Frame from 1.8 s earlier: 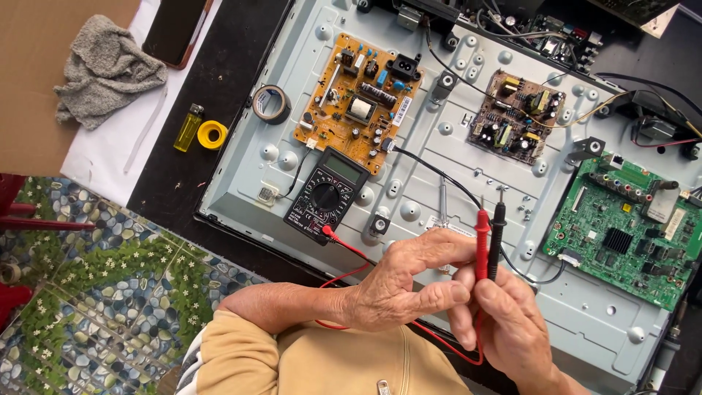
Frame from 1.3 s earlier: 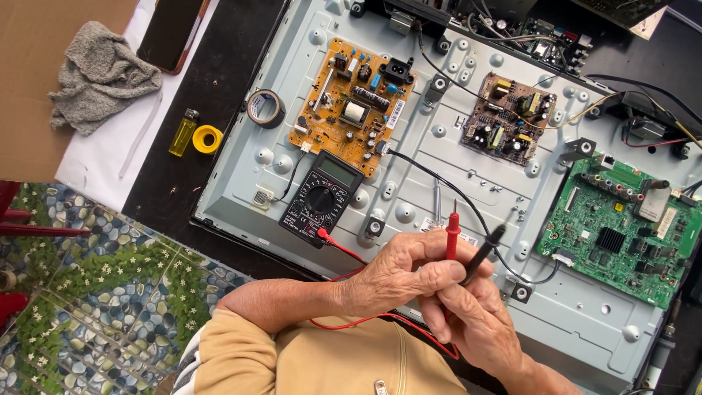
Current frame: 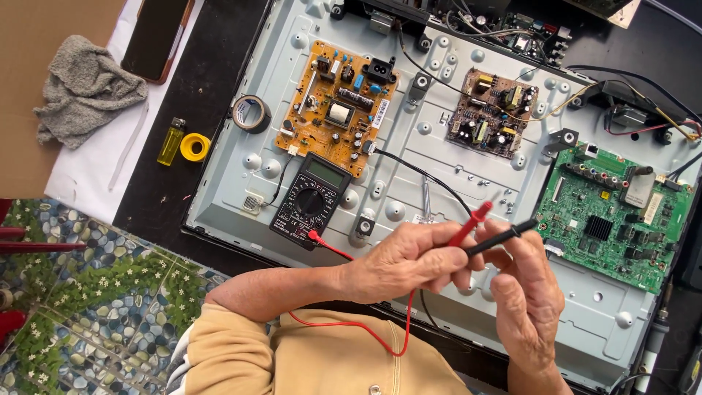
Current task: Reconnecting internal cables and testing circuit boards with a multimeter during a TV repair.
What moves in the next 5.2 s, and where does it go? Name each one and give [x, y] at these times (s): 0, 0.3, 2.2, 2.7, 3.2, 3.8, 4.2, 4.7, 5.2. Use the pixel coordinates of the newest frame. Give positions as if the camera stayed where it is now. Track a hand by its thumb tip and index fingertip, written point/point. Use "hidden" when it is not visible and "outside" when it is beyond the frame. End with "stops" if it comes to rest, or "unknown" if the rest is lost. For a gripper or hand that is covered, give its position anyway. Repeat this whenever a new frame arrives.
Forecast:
red multimeter probe: [466, 229] [472, 243] [249, 102] [314, 138] [327, 98] [421, 82] [440, 96] [480, 100] [454, 87]
black multimeter probe: [499, 238] [516, 255] hidden hidden outside outside outside outside outside
left hand: [461, 263]/[482, 262] [459, 263]/[482, 262] [259, 170]/[245, 146] [271, 164]/[273, 134] [303, 127]/[298, 96] [415, 102]/[424, 71] [440, 114]/[453, 91] [481, 112]/[499, 87] [455, 95]/[471, 77]
right hand: [499, 274]/[490, 230] [501, 266]/[489, 250] unknown

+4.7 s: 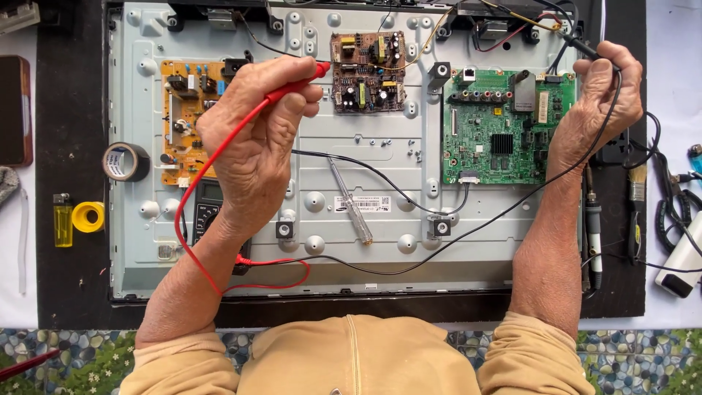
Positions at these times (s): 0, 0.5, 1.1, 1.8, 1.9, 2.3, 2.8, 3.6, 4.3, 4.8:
red multimeter probe: [296, 83] [273, 77] [236, 60] [207, 44] [205, 42] [193, 37] [181, 39] [188, 36] [193, 34] [209, 25]
black multimeter probe: [587, 50] [562, 48] [576, 42] [508, 42] [504, 41] [500, 44] [490, 44] [493, 46] [488, 43] [486, 46]
left hand: [304, 94]/[307, 64] [282, 84]/[284, 61] [227, 63]/[229, 41] [197, 54]/[197, 28] [196, 52]/[192, 25] [180, 47]/[174, 21] [185, 45]/[174, 23] [214, 23]/[210, 40] [214, 17]/[218, 25] [218, 21]/[217, 13]
right hand: [600, 57]/[601, 46] [571, 52]/[572, 44] [606, 42]/[600, 33] [512, 51]/[514, 39] [507, 51]/[510, 39] [503, 52]/[507, 40] [498, 53]/[499, 40] [502, 57]/[497, 41] [500, 57]/[493, 42] [495, 59]/[492, 43]

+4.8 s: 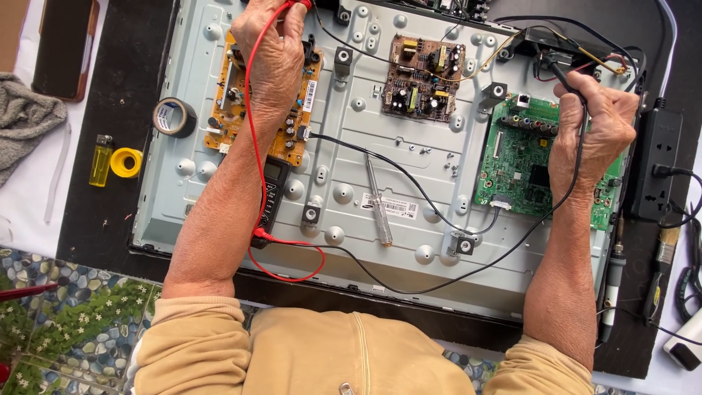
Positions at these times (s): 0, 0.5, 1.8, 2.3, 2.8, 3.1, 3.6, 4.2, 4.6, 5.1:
red multimeter probe: [294, 4] [295, 5] hidden [287, 9] [307, 6] [304, 6] [306, 6] outside outside outside
black multimeter probe: [559, 76] [563, 75] [564, 74] [555, 72] [564, 76] [565, 76] [561, 78] [572, 59] [573, 72] [570, 70]
left hand: [304, 2]/outside [301, 2]/outside outside/[295, 7] [305, 3]/[306, 2] [308, 6]/outside [309, 8]/outside [309, 8]/outside outside outside outside
right hand: [566, 90]/[567, 74] [569, 90]/[569, 74] [575, 87]/[574, 75] [568, 93]/[567, 73] [567, 91]/[569, 74] [565, 92]/[570, 75] [561, 94]/[568, 77] [572, 94]/[579, 71] stops

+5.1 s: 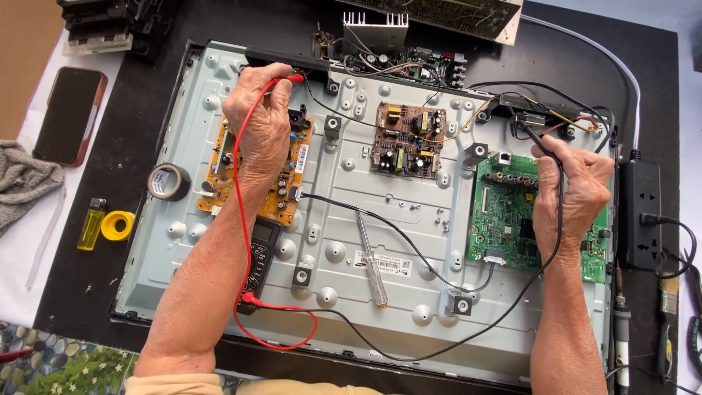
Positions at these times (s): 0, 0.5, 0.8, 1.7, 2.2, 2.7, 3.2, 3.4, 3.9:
red multimeter probe: [287, 79] [289, 85] [287, 85] [295, 92] stops
left hand: [288, 80]/[291, 70] [290, 84]/[294, 74] [290, 86]/[294, 78] [294, 91]/[300, 83] [299, 90]/[303, 81] stops
right hand: [540, 155]/[544, 140] [538, 157]/[542, 140] [537, 156]/[541, 141] [533, 159]/[536, 144] [538, 159]/[542, 143] [535, 160]/[540, 144] [522, 159]/[531, 146] stops

